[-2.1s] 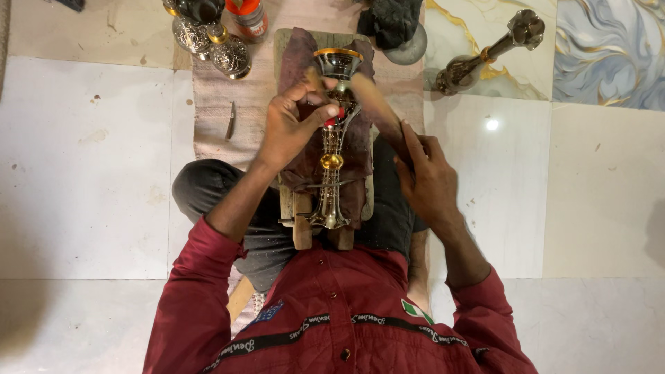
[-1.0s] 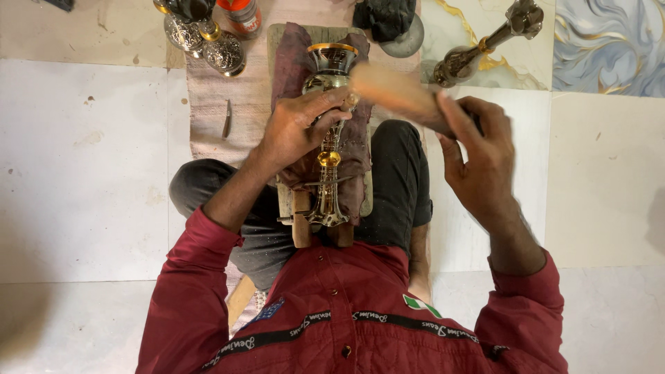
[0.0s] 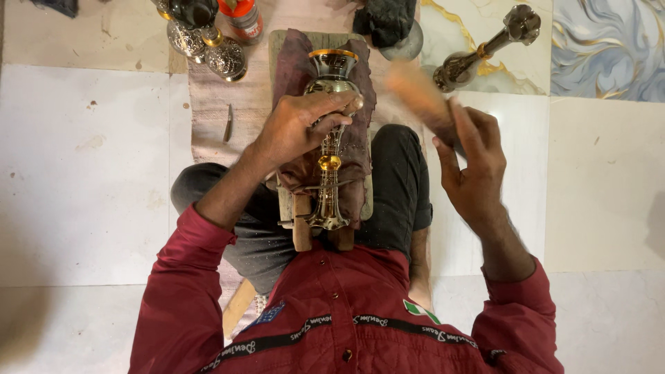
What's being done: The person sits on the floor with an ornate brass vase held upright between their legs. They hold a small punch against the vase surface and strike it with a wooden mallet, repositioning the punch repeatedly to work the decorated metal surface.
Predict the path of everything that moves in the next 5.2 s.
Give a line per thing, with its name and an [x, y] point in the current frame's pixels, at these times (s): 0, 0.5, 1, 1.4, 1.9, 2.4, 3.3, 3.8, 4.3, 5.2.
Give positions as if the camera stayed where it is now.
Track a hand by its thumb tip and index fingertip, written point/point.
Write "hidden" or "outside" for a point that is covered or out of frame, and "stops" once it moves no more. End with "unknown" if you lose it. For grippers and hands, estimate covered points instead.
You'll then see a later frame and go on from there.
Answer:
wooden mallet stick: [439, 114] [433, 122] [428, 120] [402, 138] [402, 128] [417, 142] [421, 155] [398, 146] [423, 165] [408, 180]
small punch with red band: [345, 107] [339, 113] [349, 112] [351, 115] [344, 116] [347, 117] [341, 119] [337, 119] [344, 121] [357, 159]
left hand: [343, 123]/[354, 94] [345, 124]/[356, 96] [343, 120]/[358, 95] [346, 122]/[363, 104] [332, 122]/[361, 107] [329, 121]/[362, 110] [330, 128]/[354, 112] [330, 130]/[355, 114] [334, 131]/[361, 115] [362, 175]/[373, 151]
right hand: [444, 137]/[440, 109] [443, 137]/[437, 109] [444, 147]/[444, 117] [409, 163]/[409, 128] [410, 157]/[416, 125] [416, 161]/[428, 136] [405, 163]/[423, 144] [400, 164]/[410, 142] [402, 167]/[419, 155] [413, 207]/[417, 179]

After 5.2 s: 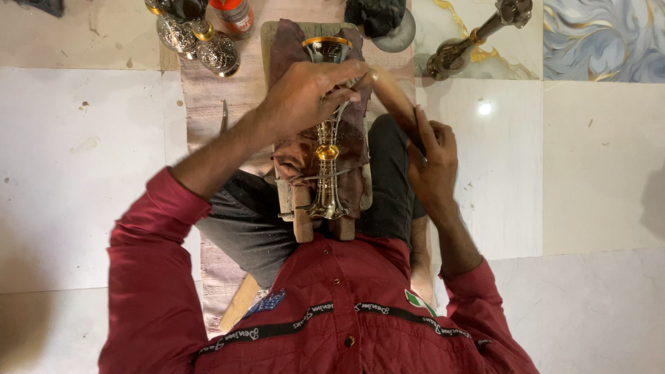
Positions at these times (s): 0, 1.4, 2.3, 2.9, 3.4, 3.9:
wooden mallet stick: [405, 116] [467, 88] [465, 88] [431, 114] [436, 118] [486, 113]
small punch with red band: [351, 83] [365, 81] [380, 67] [421, 60] [440, 68] [439, 71]
left hand: [357, 101]/[367, 72] [367, 96]/[376, 61] [383, 82]/[397, 45] [413, 71]/[439, 41] [425, 78]/[465, 53] [422, 83]/[462, 54]
right hand: [411, 148]/[414, 112] [462, 111]/[474, 75] [472, 108]/[480, 76] [427, 142]/[443, 105] [439, 148]/[450, 113] [468, 135]/[502, 104]

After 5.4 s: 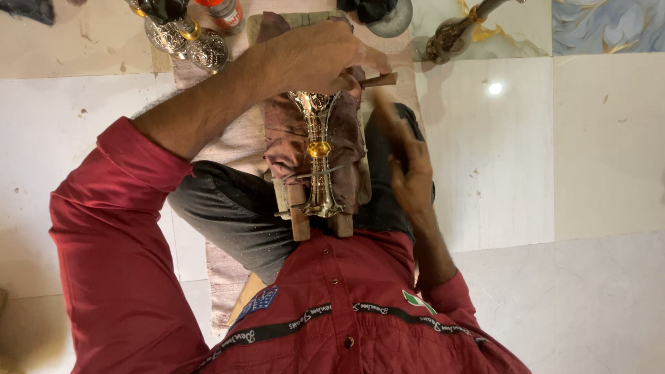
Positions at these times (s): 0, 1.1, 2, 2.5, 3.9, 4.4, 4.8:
wooden mallet stick: [393, 129] [413, 123] [423, 128] [441, 128] [400, 163] [435, 146] [434, 148]
small punch with red band: [372, 81] [371, 84] [370, 87] [366, 86] [375, 129] [358, 119] [359, 115]
left hand: [354, 90]/[393, 63] [351, 93]/[384, 71] [348, 94]/[384, 75] [346, 94]/[381, 73] [356, 133]/[398, 119] [340, 128]/[375, 108] [340, 125]/[378, 105]
right hand: [395, 158]/[405, 121] [410, 146]/[436, 119] [410, 149]/[436, 121] [408, 149]/[442, 125] [396, 180]/[407, 144] [398, 168]/[421, 146] [400, 169]/[421, 148]

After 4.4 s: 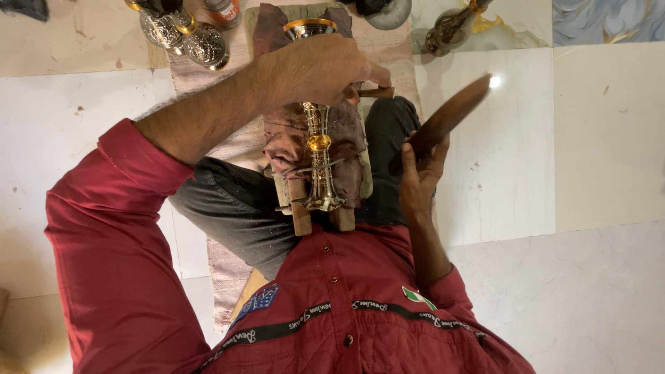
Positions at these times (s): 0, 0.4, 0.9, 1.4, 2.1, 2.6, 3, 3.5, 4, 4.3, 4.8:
wooden mallet stick: [445, 122] [445, 122] [418, 130] [437, 125] [422, 122] [394, 103] [433, 101] [429, 72] [445, 75] [410, 80] [434, 81]
small punch with red band: [369, 92] [371, 88] [376, 83] [377, 77] [384, 77] [331, 85] [347, 85] [336, 72] [336, 70] [330, 75] [340, 73]
left hand: [351, 102]/[387, 81] [352, 98]/[390, 77] [356, 89]/[399, 69] [356, 85]/[399, 62] [361, 84]/[406, 61] [335, 103]/[347, 63] [349, 99]/[361, 58] [342, 89]/[353, 45] [335, 89]/[346, 42] [333, 89]/[346, 45] [331, 87]/[350, 46]
right hand: [408, 145]/[431, 122] [410, 145]/[431, 123] [414, 146]/[443, 120] [415, 149]/[445, 119] [407, 160]/[433, 123] [401, 141]/[406, 98] [441, 118]/[433, 78] [443, 98]/[444, 55] [433, 102]/[441, 60] [427, 106]/[437, 65] [432, 108]/[445, 70]

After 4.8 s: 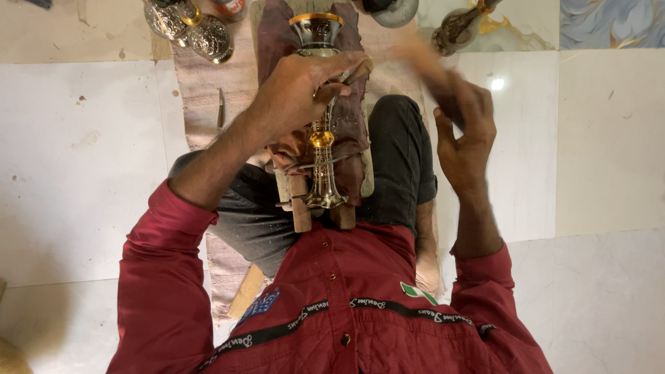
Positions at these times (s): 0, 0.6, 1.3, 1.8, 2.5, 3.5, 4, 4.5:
wooden mallet stick: [441, 85] [380, 114] [431, 95] [434, 93] [404, 97] [335, 215] [308, 230] [396, 70]
small punch with red band: [351, 75] [342, 91] [336, 87] [340, 85] [338, 77] [302, 140] [300, 153] [296, 80]
ornate brass vase with gold rim: [322, 114] [322, 114] [322, 114] [322, 114] [322, 114] [321, 114] [318, 115] [314, 104]
left hand: [341, 88]/[362, 49] [337, 111]/[354, 76] [331, 108]/[350, 69] [335, 103]/[354, 67] [331, 95]/[354, 59] [310, 137]/[296, 114] [309, 159]/[287, 138] [309, 86]/[291, 59]
right hand: [437, 111]/[452, 76] [395, 142]/[399, 104] [415, 129]/[431, 93] [410, 126]/[432, 91] [412, 124]/[420, 90] [347, 210]/[345, 188] [325, 211]/[328, 211] [390, 119]/[409, 79]

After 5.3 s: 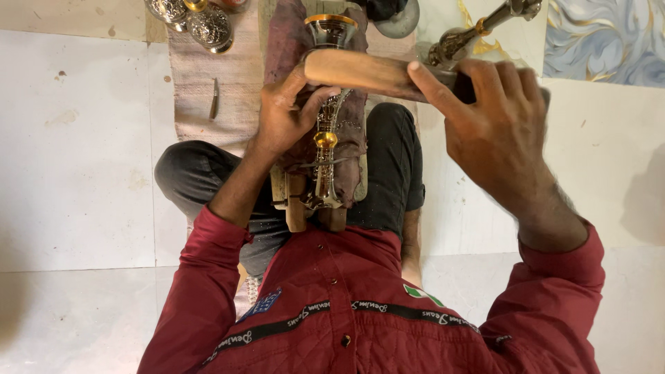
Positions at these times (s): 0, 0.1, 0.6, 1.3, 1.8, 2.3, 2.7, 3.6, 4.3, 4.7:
wooden mallet stick: [421, 81] [404, 77] [405, 64] [398, 65] [393, 56] [403, 55] [436, 52] [437, 59] [404, 51] [393, 54]
small punch with red band: [310, 90] [310, 89] [325, 71] [315, 80] [320, 74] [319, 67] [323, 72] hidden hidden hidden
left hand: [333, 89]/[326, 63] [333, 89]/[326, 62] [335, 85]/[331, 59] [338, 82]/[337, 60] [335, 83]/[334, 52] [331, 75]/[317, 48] [336, 79]/[327, 58] [332, 79]/[329, 63] stops
right hand: [454, 100]/[421, 65] [445, 102]/[415, 62] [445, 89]/[422, 60] [439, 88]/[419, 54] [434, 92]/[419, 53] [443, 80]/[418, 52] [460, 71]/[430, 43] [472, 67]/[425, 52] [461, 68]/[416, 43] [443, 65]/[407, 40]

